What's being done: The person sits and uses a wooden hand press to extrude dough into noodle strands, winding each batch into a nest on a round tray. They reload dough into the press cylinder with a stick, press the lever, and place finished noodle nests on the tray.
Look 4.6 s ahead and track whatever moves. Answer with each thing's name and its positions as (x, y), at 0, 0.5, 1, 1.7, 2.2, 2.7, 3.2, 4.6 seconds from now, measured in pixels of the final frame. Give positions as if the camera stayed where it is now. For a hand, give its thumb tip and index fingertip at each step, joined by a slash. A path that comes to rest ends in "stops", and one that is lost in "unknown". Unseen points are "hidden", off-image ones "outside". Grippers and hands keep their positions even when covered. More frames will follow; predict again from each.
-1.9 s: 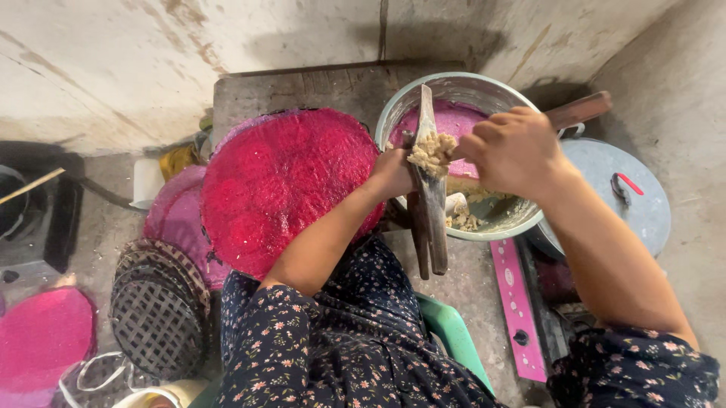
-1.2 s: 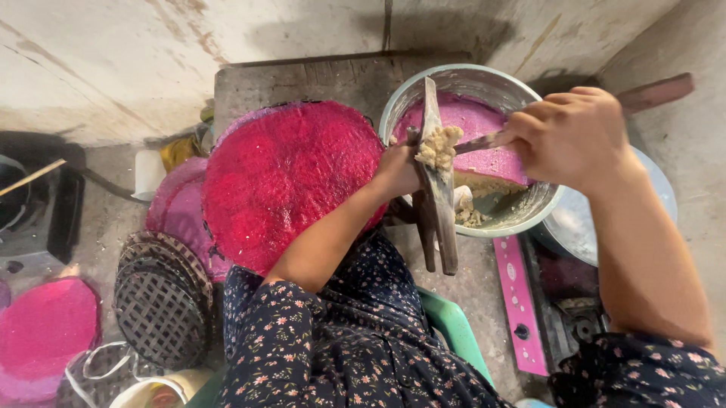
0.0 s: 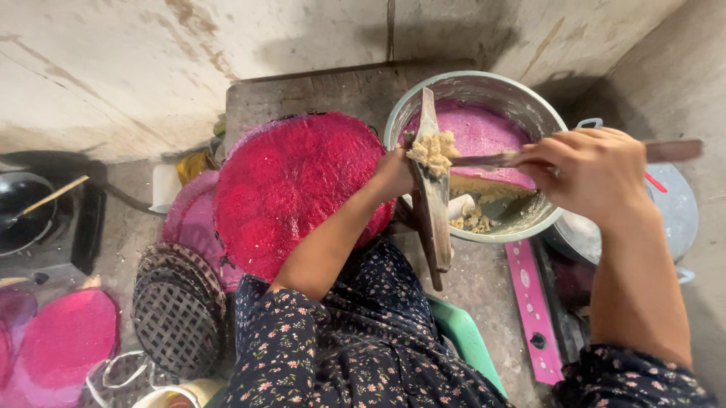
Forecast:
wooden dough stick: (561, 155) (503, 201) (493, 186) (491, 234) stops
wooden press handle with metal cylinder: (431, 170) (425, 157) (444, 158) (304, 183) (333, 209) (345, 205) (402, 239) (318, 231)
wooden press handle with white plunger: (424, 224) (433, 214) (441, 210) (397, 218) (370, 185) (371, 191) (426, 188) (366, 222)
left hand: (421, 170)/(417, 160) (423, 156)/(422, 146) (438, 167)/(424, 159) (341, 203)/(321, 137) (347, 221)/(342, 186) (353, 229)/(351, 187) (300, 187)/(296, 100) (169, 163)/(231, 170)
right hand: (526, 165)/(531, 158) (487, 200)/(503, 198) (496, 193)/(507, 187) (456, 227)/(394, 208) (378, 246)/(379, 181) (410, 264)/(375, 211) (508, 238)/(420, 250) (449, 268)/(420, 244)

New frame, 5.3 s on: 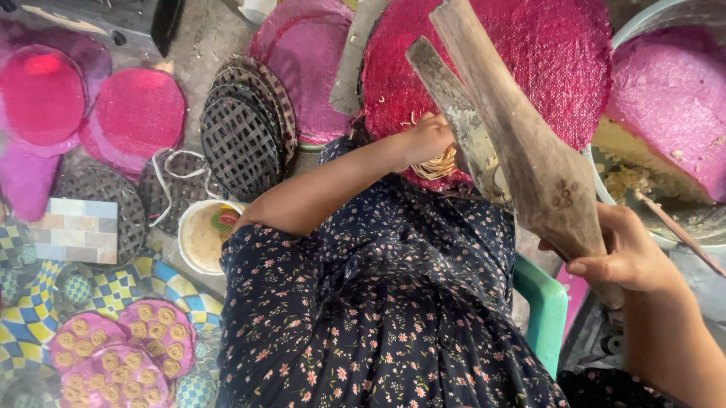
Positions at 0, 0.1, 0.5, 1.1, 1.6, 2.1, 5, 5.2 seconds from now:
wooden press handle with metal cylinder: (476, 153) (479, 147) (548, 144) (553, 142) (562, 147) (556, 154) (468, 64) (438, 83)
wooden press handle with white plunger: (547, 187) (548, 180) (610, 158) (619, 160) (630, 167) (624, 172) (522, 55) (488, 78)
left hand: (455, 138)/(465, 129) (453, 124)/(453, 135) (448, 131)/(446, 115) (445, 112)/(432, 115) (402, 128)/(405, 116) (422, 129)/(422, 116) unknown
right hand: (576, 269)/(556, 222) (570, 263)/(553, 217) (605, 252)/(571, 221) (612, 255)/(574, 215) (618, 260)/(576, 207) (610, 265)/(573, 219) (569, 141)/(568, 122) (538, 154)/(535, 136)

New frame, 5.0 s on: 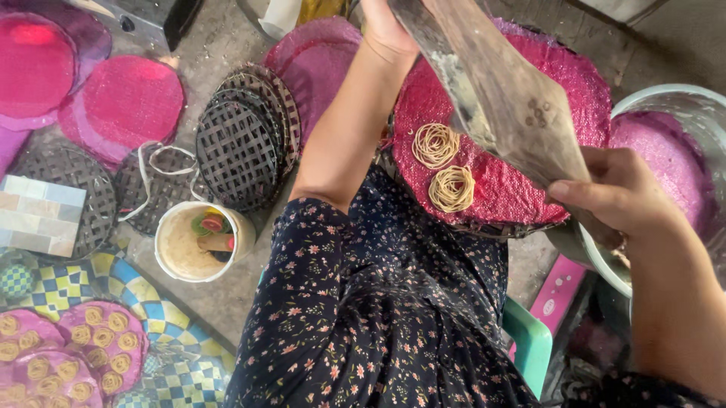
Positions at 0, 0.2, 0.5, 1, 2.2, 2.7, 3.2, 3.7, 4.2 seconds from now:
wooden press handle with metal cylinder: (476, 113) (447, 125) (458, 135) (458, 125) (468, 79) (465, 90) (411, 80) (438, 103) (465, 83)
wooden press handle with white plunger: (525, 113) (493, 128) (510, 148) (504, 138) (513, 76) (504, 86) (446, 73) (476, 99) (497, 74)
right hand: (560, 195)/(557, 177) (532, 202)/(527, 185) (541, 220)/(530, 205) (529, 208)/(522, 196) (547, 139)/(543, 143) (541, 155)/(543, 148) (484, 138)/(486, 119) (512, 163)/(502, 156) (512, 141)/(504, 141)

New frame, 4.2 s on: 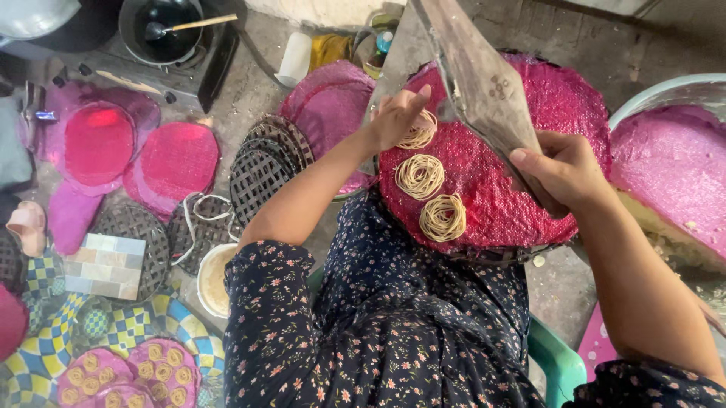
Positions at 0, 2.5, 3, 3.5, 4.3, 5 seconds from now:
wooden press handle with metal cylinder: (463, 104) (491, 158) (503, 161) (554, 174) (541, 273) (503, 165)
wooden press handle with white plunger: (493, 91) (524, 159) (531, 162) (594, 184) (567, 238) outside
right hand: (519, 154)/(514, 154) (555, 217)/(549, 200) (557, 222)/(543, 211) (606, 253)/(584, 243) (552, 231)/(580, 195) outside

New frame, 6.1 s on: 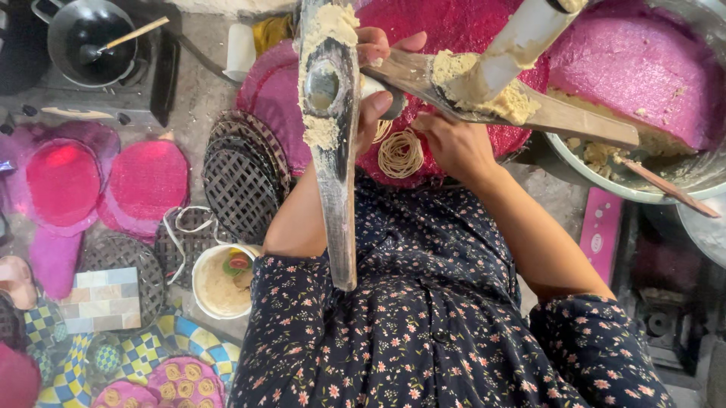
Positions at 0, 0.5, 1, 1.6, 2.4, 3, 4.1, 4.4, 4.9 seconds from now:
wooden dough stick: (664, 185) (664, 185) (664, 185) (643, 198) (673, 204) (626, 192) (634, 189) (587, 185) (636, 180)
wooden press handle with metal cylinder: (326, 91) (328, 86) (322, 76) (417, 117) (443, 120) (438, 119) (433, 114) (440, 114) (467, 103)
wooden press handle with white plunger: (482, 93) (493, 94) (488, 106) (490, 173) (504, 169) (502, 170) (499, 167) (501, 164) (511, 156)
scoop of yellow dough: hidden hidden hidden (555, 179) (542, 195) (527, 180) (534, 168) (520, 174) (559, 158)
left hand: (390, 100)/(377, 60) (388, 99)/(378, 55) (377, 95)/(381, 48) (453, 154)/(464, 122) (470, 154)/(487, 121) (468, 153)/(483, 116) (469, 149)/(480, 117) (472, 150)/(487, 116) (487, 137)/(496, 101)
right hand: (427, 133)/(420, 125) (424, 95)/(428, 94) (498, 132)/(499, 108) (622, 198)/(621, 201) (618, 212)/(628, 218) (586, 197)/(583, 200) (580, 190)/(586, 197) (534, 175)/(541, 181) (619, 195)/(612, 189)

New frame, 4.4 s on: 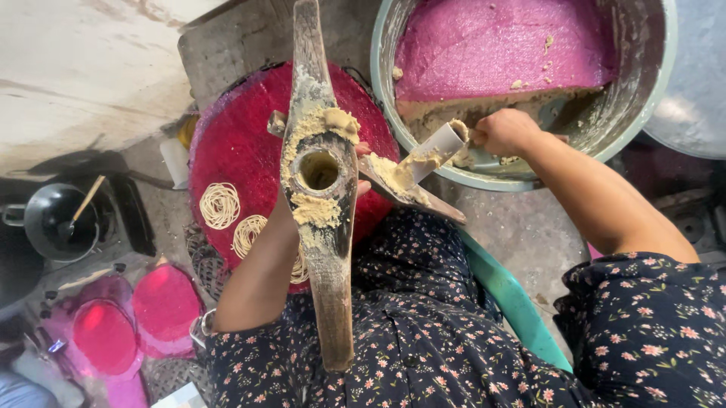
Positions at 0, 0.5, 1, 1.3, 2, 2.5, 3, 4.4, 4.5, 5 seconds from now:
wooden dough stick: (516, 137) (542, 127) (624, 38) outside outside (572, 7) outside (513, 120) (535, 100) (656, 27)
wooden press handle with metal cylinder: (319, 171) (334, 152) (451, 102) (448, 92) (449, 68) (448, 78) (444, 69) (424, 66) (422, 59) (451, 79)
wooden press handle with white plunger: (399, 184) (401, 176) (476, 138) (471, 134) (452, 140) (451, 150) (455, 143) (457, 139) (457, 139) (446, 141)
scoop of yellow dough: (465, 142) (480, 121) (496, 85) (479, 67) (454, 47) (450, 59) (442, 50) (432, 80) (461, 48) (457, 73)
left hand: (368, 183)/(361, 151) (370, 171)/(360, 134) (448, 116)/(444, 86) (443, 104)/(440, 79) (438, 82)/(431, 64) (442, 89)/(435, 73) (440, 82)/(430, 71) (425, 67)/(423, 59) (424, 69)/(422, 62) (443, 89)/(439, 79)
right hand: (477, 138)/(488, 139) (551, 134)/(545, 127) (627, 61)/(608, 19) (620, 9)/outside outside (487, 67)/(489, 57) (547, 7)/outside (506, 119)/(520, 117) (545, 97)/(550, 93) (543, 70)/(571, 38)

